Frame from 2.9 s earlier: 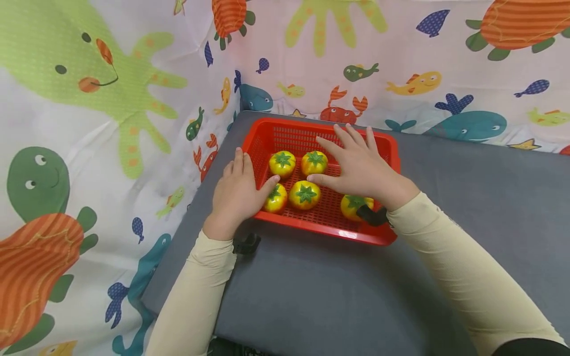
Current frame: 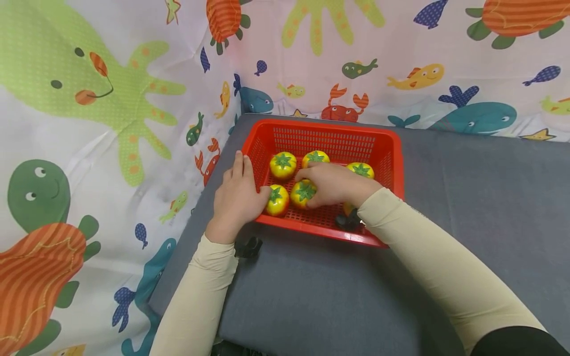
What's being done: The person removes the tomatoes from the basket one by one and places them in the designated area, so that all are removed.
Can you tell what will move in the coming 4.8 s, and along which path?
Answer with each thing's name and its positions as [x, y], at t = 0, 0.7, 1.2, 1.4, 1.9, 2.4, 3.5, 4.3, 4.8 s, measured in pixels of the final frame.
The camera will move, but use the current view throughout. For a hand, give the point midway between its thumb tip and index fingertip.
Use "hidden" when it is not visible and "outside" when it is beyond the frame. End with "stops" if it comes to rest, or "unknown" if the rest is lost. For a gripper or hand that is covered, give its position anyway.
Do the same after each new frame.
yellow-red toy tomato: [305, 194] [309, 187] [317, 183] [325, 179] [347, 173] [365, 166] [398, 155] [421, 153] [430, 156]
right hand: [302, 194] [306, 187] [315, 184] [323, 182] [344, 175] [361, 169] [392, 155] [412, 153] [422, 156]

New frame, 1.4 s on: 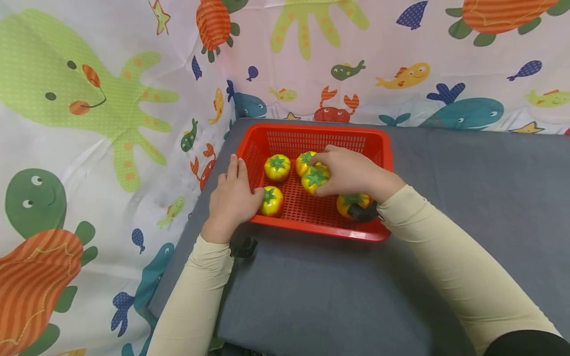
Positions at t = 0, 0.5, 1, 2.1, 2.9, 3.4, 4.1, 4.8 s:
yellow-red toy tomato: [315, 179] [337, 172] [353, 165] [384, 153] [407, 150] [416, 153] [417, 161] [416, 170]
right hand: [315, 181] [335, 174] [350, 167] [380, 153] [399, 150] [410, 153] [409, 162] [410, 170]

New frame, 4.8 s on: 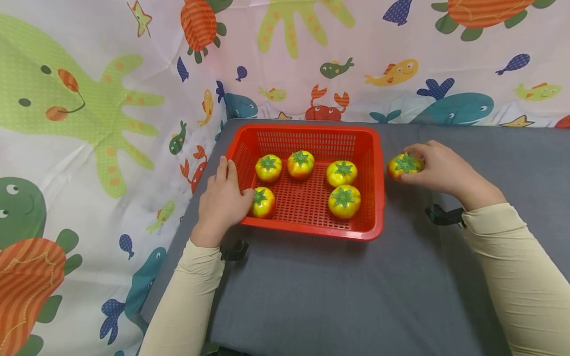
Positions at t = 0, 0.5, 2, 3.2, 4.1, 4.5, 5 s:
yellow-red toy tomato: [405, 167] [407, 171] [408, 178] [403, 179] stops
right hand: [401, 167] [402, 170] [404, 171] [398, 155] [370, 139] [357, 140] [342, 140]

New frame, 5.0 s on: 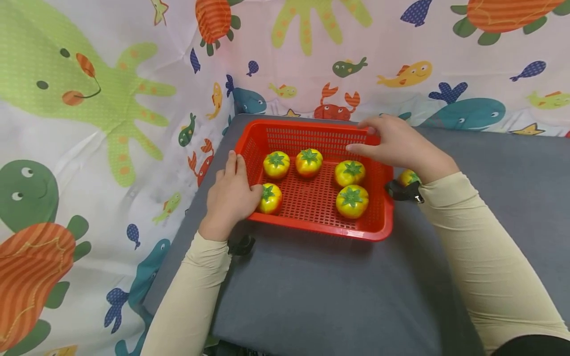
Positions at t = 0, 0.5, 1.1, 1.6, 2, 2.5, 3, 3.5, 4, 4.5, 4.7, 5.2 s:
right hand: [353, 140] [344, 142] [331, 143] [322, 144] [314, 145] [311, 146] [308, 147] [306, 152] [307, 156] [306, 162] stops

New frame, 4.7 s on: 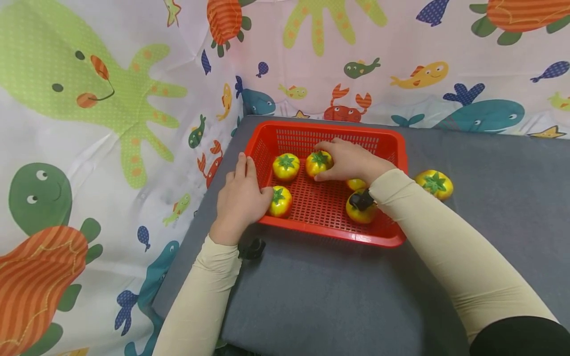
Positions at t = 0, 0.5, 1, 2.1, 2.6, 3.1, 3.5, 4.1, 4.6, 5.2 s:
yellow-red toy tomato: [319, 164] [319, 164] [320, 165] [316, 162] [321, 161] [328, 158] [336, 158] [349, 155] [359, 152] [376, 149]
right hand: [316, 165] [320, 166] [320, 168] [316, 163] [321, 163] [329, 160] [336, 160] [349, 158] [360, 154] [375, 151]

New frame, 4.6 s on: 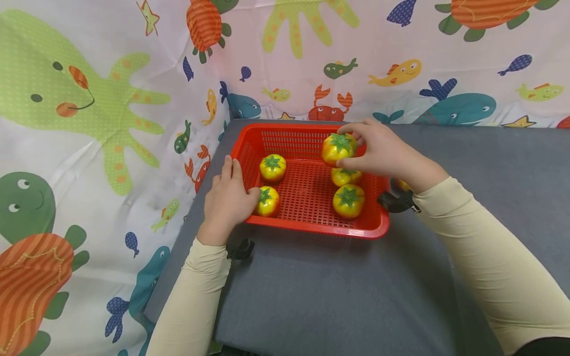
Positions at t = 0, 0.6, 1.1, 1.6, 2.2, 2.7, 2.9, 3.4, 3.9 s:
yellow-red toy tomato: [338, 149] [354, 145] [366, 145] [386, 144] [406, 148] [420, 152] [425, 152] [437, 153] [444, 156]
right hand: [340, 151] [353, 148] [365, 148] [384, 147] [405, 148] [419, 152] [424, 151] [437, 152] [443, 154]

